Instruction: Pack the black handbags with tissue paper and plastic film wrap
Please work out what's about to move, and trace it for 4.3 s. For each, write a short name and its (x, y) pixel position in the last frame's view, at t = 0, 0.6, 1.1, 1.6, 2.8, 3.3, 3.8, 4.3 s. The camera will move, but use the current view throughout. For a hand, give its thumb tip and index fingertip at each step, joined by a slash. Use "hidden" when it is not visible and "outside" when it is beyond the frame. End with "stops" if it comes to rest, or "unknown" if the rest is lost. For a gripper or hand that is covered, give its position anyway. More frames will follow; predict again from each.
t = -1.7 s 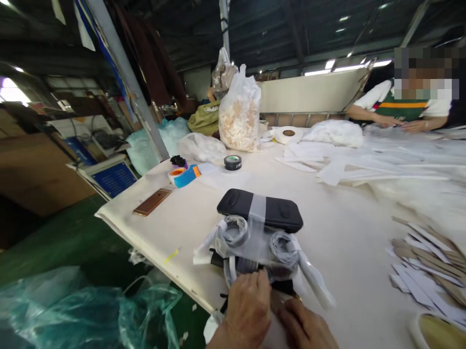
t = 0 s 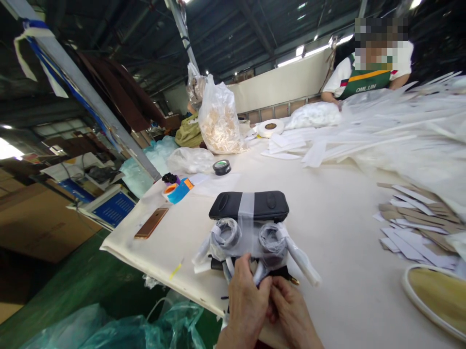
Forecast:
brown and white cardboard strip: hidden (264, 284) (265, 273) (262, 272) (264, 276) stops
left hand: (259, 275)/(249, 255) (249, 265)/(258, 270) (262, 275)/(264, 267) (261, 281)/(266, 276) (258, 281)/(265, 283) (260, 279)/(267, 276) (263, 285)/(268, 279) (267, 290)/(268, 279)
right hand: (263, 280)/(263, 291) (265, 276)/(267, 278) (268, 276)/(272, 276) (267, 271)/(272, 276) (267, 274)/(271, 275) (266, 274)/(272, 277) (267, 274)/(272, 274) (277, 276)/(270, 273)

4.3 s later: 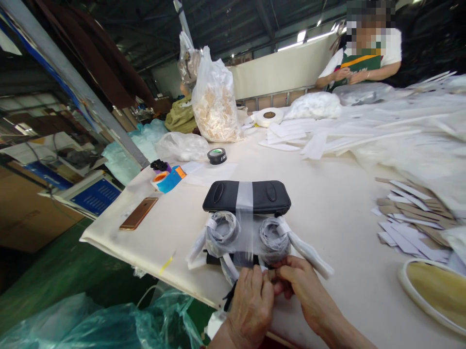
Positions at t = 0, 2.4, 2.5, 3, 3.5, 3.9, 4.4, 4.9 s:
brown and white cardboard strip: (265, 270) (258, 272) (259, 272) (260, 265) (263, 270) (261, 267) (262, 264) (271, 260)
left hand: (267, 287)/(267, 275) (253, 274)/(260, 273) (251, 275)/(258, 271) (256, 276)/(260, 266) (257, 279)/(263, 275) (258, 275)/(264, 274) (258, 270)/(262, 270) (196, 232)/(216, 222)
right hand: (278, 273)/(271, 269) (265, 277)/(268, 292) (265, 274)/(267, 287) (262, 269)/(270, 281) (270, 273)/(268, 275) (269, 275)/(268, 273) (267, 272)/(264, 270) (281, 257)/(280, 255)

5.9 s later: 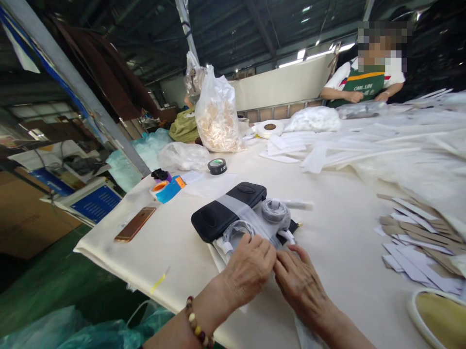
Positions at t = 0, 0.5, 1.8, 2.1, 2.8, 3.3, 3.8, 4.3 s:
left hand: (269, 259)/(268, 261) (270, 263)/(271, 268) (283, 261)/(286, 270) (287, 261)/(288, 271) (284, 258)/(288, 270) (286, 258)/(289, 270) (283, 261)/(289, 270) (285, 263)/(290, 270)
right hand: (281, 264)/(268, 267) (283, 258)/(285, 261) (298, 250)/(296, 253) (385, 253)/(375, 252) unknown

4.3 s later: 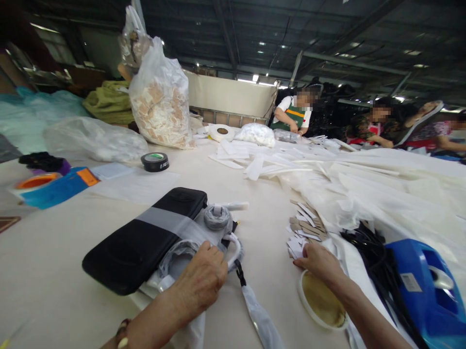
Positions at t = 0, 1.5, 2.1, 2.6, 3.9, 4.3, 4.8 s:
black handbag with wrapped straps: (173, 240) (183, 241) (181, 240) (180, 240) stops
brown and white cardboard strip: (299, 252) (226, 304) (222, 282) (219, 281) (212, 282) (212, 282) (215, 280)
left hand: (214, 272)/(219, 279) (219, 273)/(216, 274) (216, 274)/(215, 273) (212, 272)/(217, 268) (209, 273)/(212, 270) (210, 272)/(209, 272) (213, 278)/(210, 289)
right hand: (296, 257)/(304, 258) (215, 296)/(214, 298) (224, 271)/(222, 268) (220, 272)/(217, 268) unknown

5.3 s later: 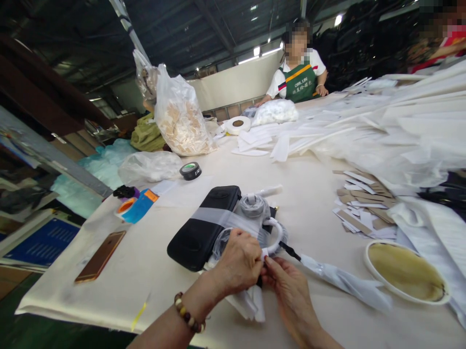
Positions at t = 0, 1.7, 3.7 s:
left hand: (259, 260)/(257, 266) (263, 262)/(264, 266) (261, 255)/(266, 250)
right hand: (266, 256)/(264, 261) (275, 257)/(276, 256) unknown

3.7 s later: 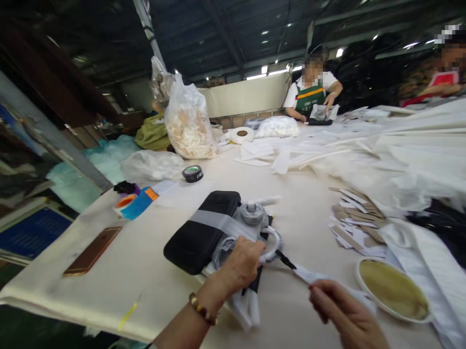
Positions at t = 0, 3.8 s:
black handbag with wrapped straps: (226, 236) (232, 249)
left hand: (257, 261)/(263, 256) (183, 249)/(181, 239)

